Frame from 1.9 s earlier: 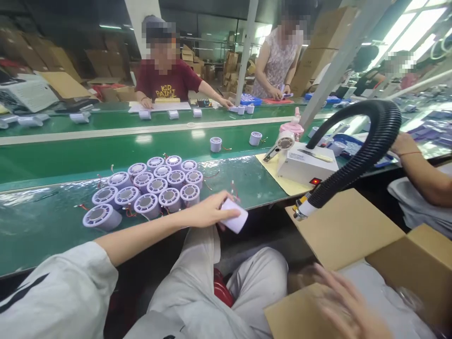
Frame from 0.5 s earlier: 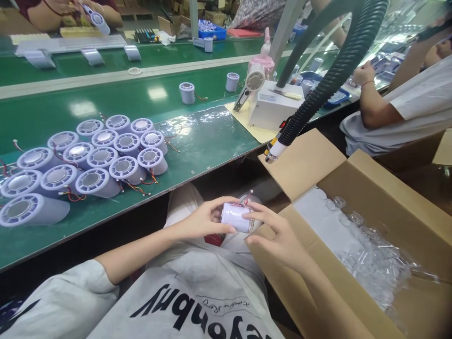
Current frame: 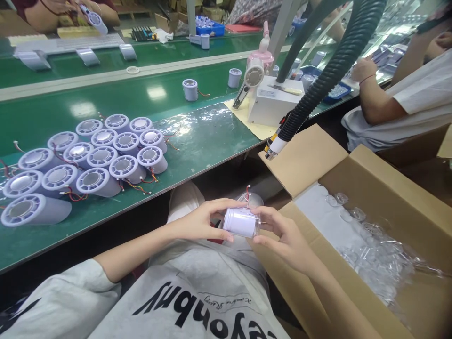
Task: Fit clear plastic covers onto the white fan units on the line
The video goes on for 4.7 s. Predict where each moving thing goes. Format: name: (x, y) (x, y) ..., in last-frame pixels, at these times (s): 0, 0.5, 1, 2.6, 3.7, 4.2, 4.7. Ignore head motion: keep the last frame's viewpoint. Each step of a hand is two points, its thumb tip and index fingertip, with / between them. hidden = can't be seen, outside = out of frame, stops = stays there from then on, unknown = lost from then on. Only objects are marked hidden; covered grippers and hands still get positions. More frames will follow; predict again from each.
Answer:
white fan unit: (240, 222) (240, 226) (243, 226) (254, 206) (157, 78) stops
white fan unit: (153, 140) (153, 140) (153, 140) (153, 140) (153, 140) (155, 141) (176, 126)
clear plastic cover: (246, 222) (245, 227) (247, 227) (255, 206) (157, 80) stops
left hand: (236, 244)/(249, 205) (235, 249)/(250, 209) (236, 249)/(253, 210) (246, 219)/(258, 186) unknown
right hand: (252, 235)/(249, 212) (256, 225)/(250, 214) (261, 210)/(249, 232) (265, 218)/(259, 191) unknown

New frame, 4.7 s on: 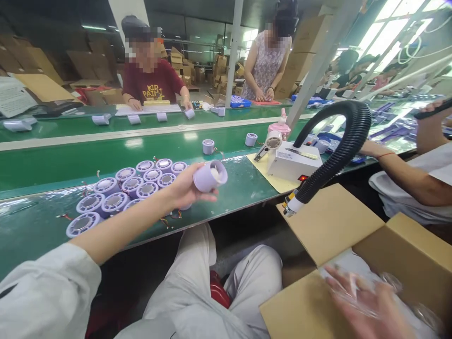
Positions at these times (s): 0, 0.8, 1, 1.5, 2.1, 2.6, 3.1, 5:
white fan unit: (210, 176) (255, 264) (258, 272) (260, 272) (263, 281) (264, 285) (264, 285) (257, 258)
clear plastic cover: (340, 285) (275, 273) (273, 279) (274, 277) (272, 285) (268, 288) (268, 288) outside
left hand: (209, 166)/(220, 178) (263, 287)/(266, 252) (258, 300)/(269, 262) (260, 290)/(265, 252) (256, 309)/(273, 262) (255, 312)/(274, 265) (252, 311)/(273, 264) (263, 244)/(264, 253)
right hand: (372, 280)/(331, 280) (270, 272)/(267, 285) (275, 268)/(281, 291) (269, 297)/(268, 269) (278, 301)/(274, 273) (283, 280)/(269, 280) (286, 271)/(266, 287) outside

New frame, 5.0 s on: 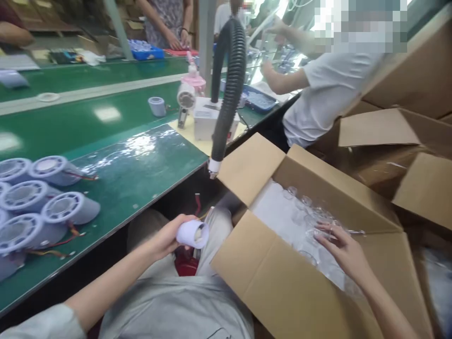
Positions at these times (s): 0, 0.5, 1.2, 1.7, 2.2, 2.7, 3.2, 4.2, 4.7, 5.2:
white fan unit: (192, 234) (190, 248) (189, 251) (190, 262) (191, 265) (190, 263) (187, 265) (55, 117) (68, 129) (68, 129)
white fan unit: (55, 170) (55, 170) (55, 170) (55, 170) (55, 170) (55, 170) (55, 170) (55, 170) (58, 175) (147, 245)
clear plastic cover: hidden (213, 247) (204, 249) (199, 259) (196, 264) (195, 262) (190, 265) (56, 118) (69, 131) (69, 131)
left hand: (196, 217)/(200, 224) (200, 247)/(201, 237) (189, 267)/(198, 229) (186, 294)/(200, 239) (184, 296)/(199, 242) (183, 293)/(197, 243) (176, 299)/(194, 240) (67, 111)/(72, 116) (72, 167)/(77, 161) (142, 215)/(158, 225)
right hand: (311, 233)/(311, 231) (209, 255)/(207, 256) (204, 267)/(197, 243) (204, 269)/(203, 242) (204, 250)/(203, 252) (208, 236)/(200, 280) (198, 281)/(193, 243) (267, 201)/(267, 199) unknown

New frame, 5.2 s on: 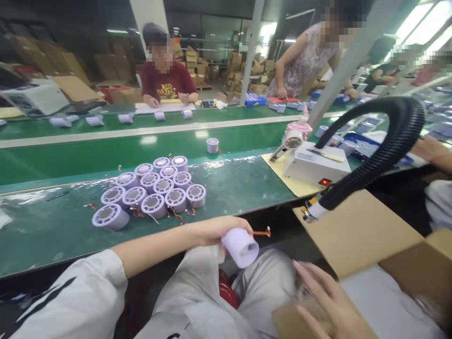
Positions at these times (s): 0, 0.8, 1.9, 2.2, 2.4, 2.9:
white fan unit: (240, 247) (272, 274) (277, 289) (279, 291) (279, 293) (277, 295)
clear plastic cover: hidden (291, 285) (293, 297) (287, 296) (286, 297) (283, 300)
left hand: (246, 221)/(251, 235) (274, 301)/(279, 263) (267, 316)/(287, 269) (268, 320)/(289, 272) (268, 319)/(289, 273) (265, 318)/(287, 280)

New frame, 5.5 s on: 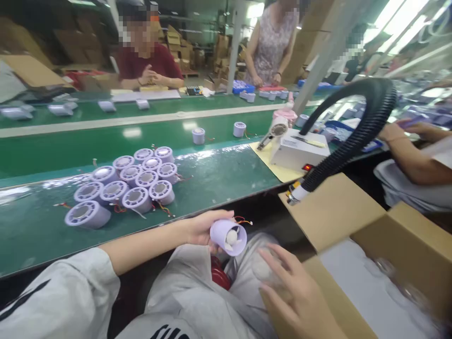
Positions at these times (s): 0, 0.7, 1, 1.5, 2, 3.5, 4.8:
white fan unit: (228, 236) (257, 262) (259, 269) (260, 267) (263, 274) (263, 271) hidden
clear plastic cover: (266, 266) (274, 270) (272, 276) (272, 273) (274, 278) (266, 273) hidden
left hand: (235, 211)/(237, 235) (256, 292)/(267, 252) (257, 297)/(272, 256) (254, 292)/(268, 251) (254, 299)/(276, 255) (259, 293)/(271, 252) unknown
right hand: (273, 283)/(264, 255) (270, 263)/(270, 282) (277, 263)/(285, 285) (267, 292)/(269, 266) (275, 289)/(273, 263) (283, 275)/(262, 262) unknown

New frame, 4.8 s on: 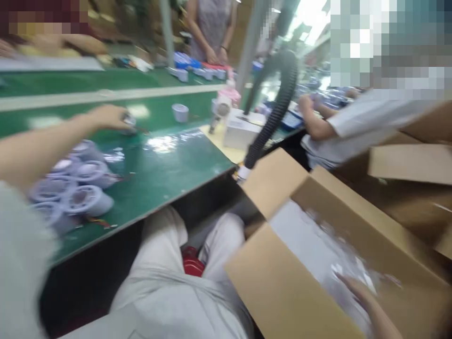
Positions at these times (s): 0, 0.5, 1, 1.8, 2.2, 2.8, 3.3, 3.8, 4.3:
white fan unit: (88, 201) (90, 209) (161, 215) (209, 252) (211, 246) (212, 257) (213, 257) (212, 262) (213, 257)
clear plastic cover: hidden hidden (235, 244) (223, 253) (225, 249) (224, 257) (218, 258) (217, 262) (216, 258)

